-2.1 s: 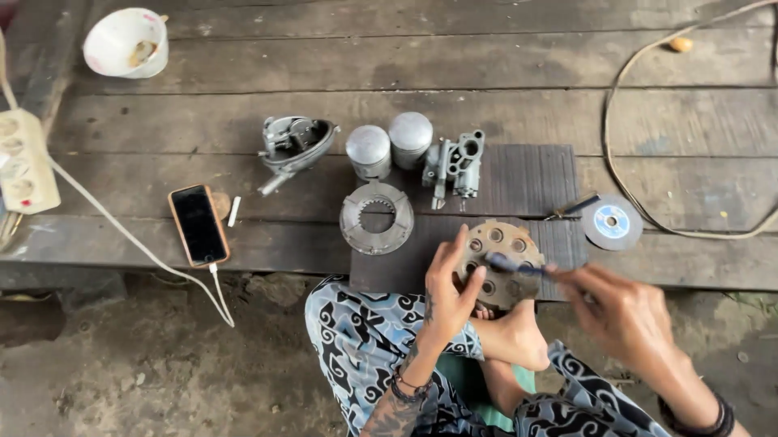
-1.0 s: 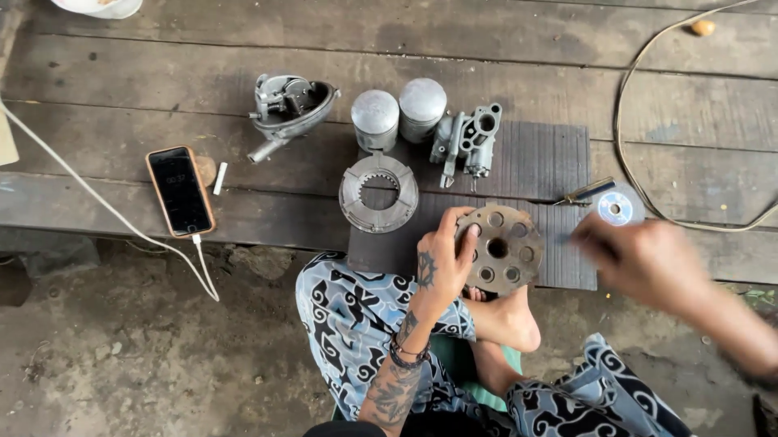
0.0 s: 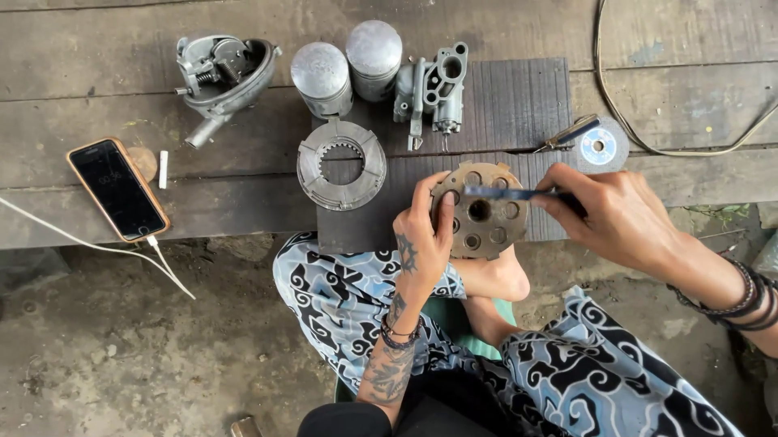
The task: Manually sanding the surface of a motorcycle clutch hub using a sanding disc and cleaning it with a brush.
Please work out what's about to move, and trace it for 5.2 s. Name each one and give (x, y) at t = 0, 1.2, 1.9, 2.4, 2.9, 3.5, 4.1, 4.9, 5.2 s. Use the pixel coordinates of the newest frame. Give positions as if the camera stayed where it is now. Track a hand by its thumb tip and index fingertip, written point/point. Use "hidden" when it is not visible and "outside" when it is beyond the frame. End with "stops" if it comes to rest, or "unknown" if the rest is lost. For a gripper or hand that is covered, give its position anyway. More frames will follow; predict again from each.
blue-handled wire brush: (535, 195) (550, 181) (563, 191) (550, 162) (558, 175) (534, 183) (551, 209) (522, 214) (578, 171)
left hand: (449, 195)/(446, 176) (449, 193)/(449, 174) (448, 187)/(452, 168) (433, 185)/(435, 165) (431, 185)/(436, 170) (436, 186)/(441, 170) (444, 188)/(451, 174) stops
right hand: (537, 206)/(550, 197) (554, 187)/(566, 188) (576, 198)/(595, 202) (562, 168)/(569, 163) (569, 182)/(574, 181) (545, 191)/(545, 186) (555, 215)/(565, 215) (547, 192)/(540, 193) (568, 178)/(580, 169)

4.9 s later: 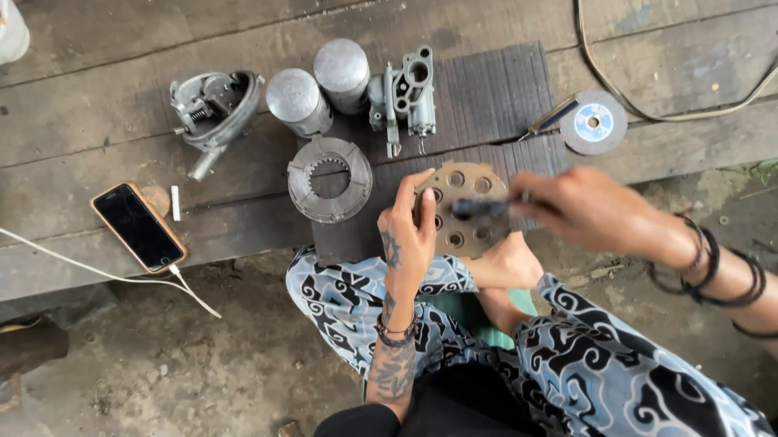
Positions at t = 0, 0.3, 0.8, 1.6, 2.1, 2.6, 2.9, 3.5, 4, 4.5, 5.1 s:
blue-handled wire brush: (511, 205) (562, 153) (560, 165) (597, 137) (552, 130) (553, 135) (520, 173) (511, 156) (515, 196) (581, 119) (515, 156)
left hand: (428, 192)/(432, 175) (429, 192)/(434, 175) (429, 193)/(433, 175) (427, 197)/(431, 180) (430, 200)/(434, 182) (425, 205)/(429, 187) (425, 203)/(429, 185) (427, 200)/(431, 183) (426, 199)/(431, 183) (421, 193)/(419, 178) (447, 191)/(446, 174)
right hand: (532, 179)/(527, 181) (552, 162)/(564, 151) (547, 175)/(551, 165) (558, 162)/(558, 165) (497, 178)/(544, 161) (516, 158)/(547, 146) (487, 205)/(514, 179) (470, 205)/(507, 188) (475, 235)/(502, 214) (529, 128)/(593, 125) (504, 182)/(505, 164)

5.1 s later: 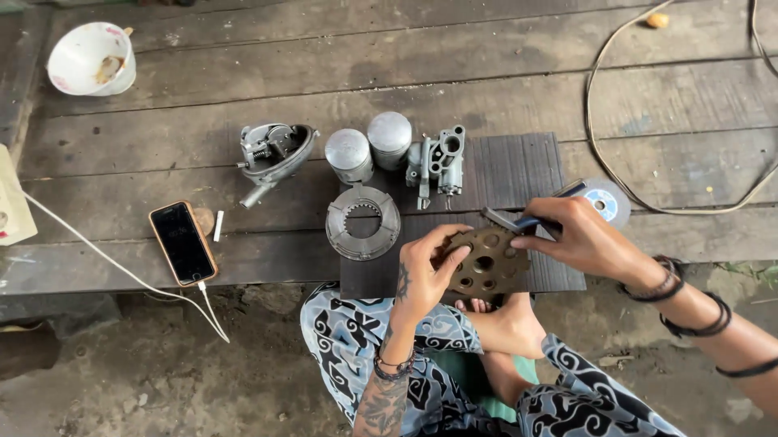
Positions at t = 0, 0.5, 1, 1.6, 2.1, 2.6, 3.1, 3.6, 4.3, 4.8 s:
round rusty clutch hub plate with holes: (484, 262) (487, 245) (499, 233) (503, 233) (494, 238) (495, 229) (491, 233) (485, 224) (488, 216) (507, 219)
blue-handled wire brush: (530, 223) (545, 245) (531, 220) (665, 258) (719, 324) (664, 339) (639, 297) (539, 269) (518, 277) (530, 245)
left hand: (469, 244)/(470, 231) (473, 248)/(473, 245) (491, 249)/(487, 216) (483, 227)/(489, 220) (472, 232)/(482, 237) (469, 233)/(490, 215) (465, 238)/(480, 223) (468, 234)/(474, 213) (511, 226)/(485, 213) (511, 226)/(494, 228)
right hand: (519, 244)/(521, 229) (540, 249)/(541, 242) (523, 241)/(528, 226) (636, 280)/(633, 237) (673, 346)/(666, 301) (631, 354)/(624, 312) (642, 306)/(634, 273) (548, 276)/(543, 256) (514, 269)/(501, 247) (530, 243)/(516, 219)

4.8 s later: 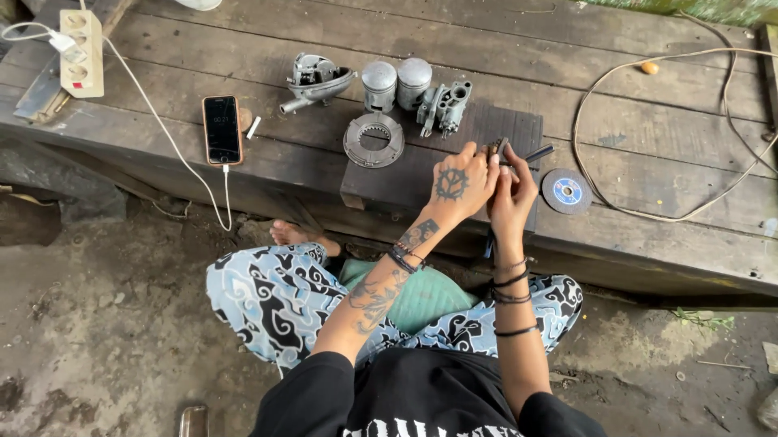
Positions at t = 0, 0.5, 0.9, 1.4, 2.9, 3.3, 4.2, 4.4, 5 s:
round rusty clutch hub plate with holes: (492, 154) (477, 147) (472, 146) (479, 146) (455, 144) (455, 149) (462, 170) stops
blue-handled wire brush: (504, 176) (487, 167) (489, 160) (492, 200) (471, 154) (468, 156) (467, 170) (471, 174) (463, 167)
left hand: (494, 155)/(481, 165) (477, 148)/(467, 168) (475, 147)/(467, 171) (482, 149)/(473, 173) (460, 155)/(455, 156) (459, 156)/(451, 165) (470, 184)/(450, 157) (460, 189)/(433, 152) (461, 193)/(449, 146)
right hand: (505, 174)/(499, 153) (492, 165)/(483, 147) (494, 162)/(488, 142) (489, 192)/(477, 180) (473, 163)/(468, 151) (475, 163)/(469, 148) (468, 174)/(467, 159) (467, 180)/(463, 161) (464, 172)/(461, 157)

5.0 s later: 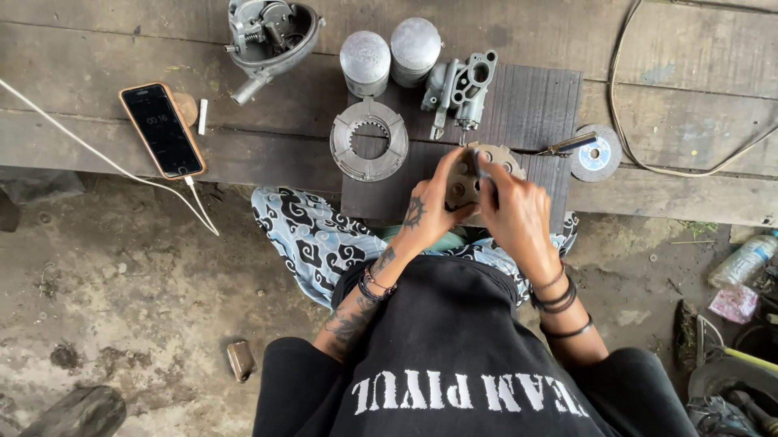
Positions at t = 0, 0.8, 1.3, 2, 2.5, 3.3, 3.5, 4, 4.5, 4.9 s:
round rusty clutch hub plate with holes: (480, 181) (476, 183) (479, 183) (480, 182) (483, 186) (489, 196) (493, 209) (493, 209) (493, 209) (482, 182)
blue-handled wire brush: (483, 178) (487, 176) (491, 180) (484, 187) (495, 199) (551, 207) (538, 206) (541, 183) (540, 212) (529, 158)
left hand: (480, 207)/(463, 146) (480, 205)/(459, 147) (482, 210)/(457, 150) (481, 207)/(456, 149) (483, 205)/(462, 143) (453, 201)/(469, 166) (499, 182)/(537, 175) (357, 151)/(476, 97) (363, 265)/(436, 225) (456, 192)/(441, 167)
right hand: (484, 187)/(479, 163) (484, 183)/(479, 161) (485, 181)/(481, 163) (481, 191)/(476, 165) (504, 197)/(503, 178) (547, 215)/(553, 185) (534, 216)/(542, 183) (539, 191)/(549, 158) (547, 116)/(550, 79) (531, 134)/(541, 118)

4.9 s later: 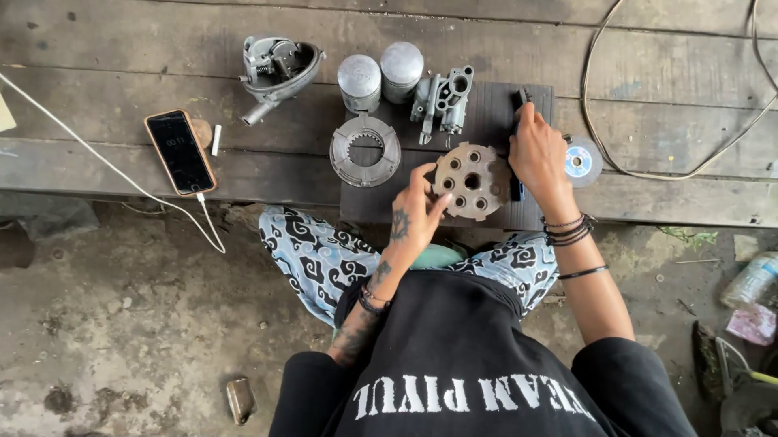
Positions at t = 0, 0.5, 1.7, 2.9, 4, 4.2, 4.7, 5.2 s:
round rusty clutch hub plate with holes: (472, 181) (469, 185) (458, 197) (456, 194) (453, 206) (448, 203) stops
blue-handled wire brush: (517, 164) (493, 185) (497, 157) (464, 150) stops
small dark-handled screwdriver: (548, 148) (548, 148) (548, 148) (557, 201) (498, 207) (474, 227) stops
left hand: (449, 193)/(434, 171) (469, 189)/(446, 151) (450, 194)/(441, 153) (445, 188)/(441, 157) (438, 193)/(427, 184) (440, 199)/(423, 165) (443, 199)/(428, 169) (442, 197)/(427, 171)
right hand: (515, 142)/(523, 125) (509, 188)/(501, 173) (518, 169)/(517, 131) (552, 193)/(547, 182) (474, 177)/(468, 174) (453, 195)/(449, 185) (454, 195)/(447, 192) (453, 201)/(444, 194)

